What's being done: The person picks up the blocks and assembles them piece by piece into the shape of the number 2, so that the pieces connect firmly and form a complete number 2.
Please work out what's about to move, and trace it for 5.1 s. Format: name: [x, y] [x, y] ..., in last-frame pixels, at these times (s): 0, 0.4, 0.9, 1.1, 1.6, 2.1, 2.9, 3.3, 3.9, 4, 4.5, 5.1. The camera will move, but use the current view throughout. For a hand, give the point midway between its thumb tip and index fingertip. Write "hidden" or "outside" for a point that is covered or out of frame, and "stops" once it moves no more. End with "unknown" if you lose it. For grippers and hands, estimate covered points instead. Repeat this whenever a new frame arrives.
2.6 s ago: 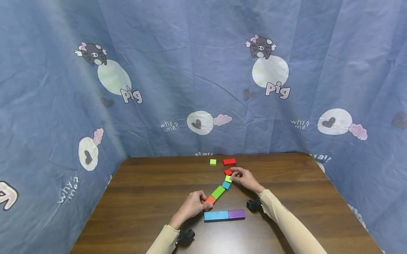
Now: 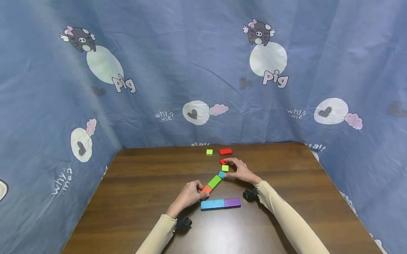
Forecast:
red rectangular block: [226, 152] [226, 152] [226, 152] [226, 152] [226, 151] [224, 152] [213, 155] stops
left hand: [200, 191] [200, 190] [203, 165] [210, 154] [216, 150] [215, 152] [203, 156] [203, 157] [206, 158] [205, 157] [206, 157] [195, 151]

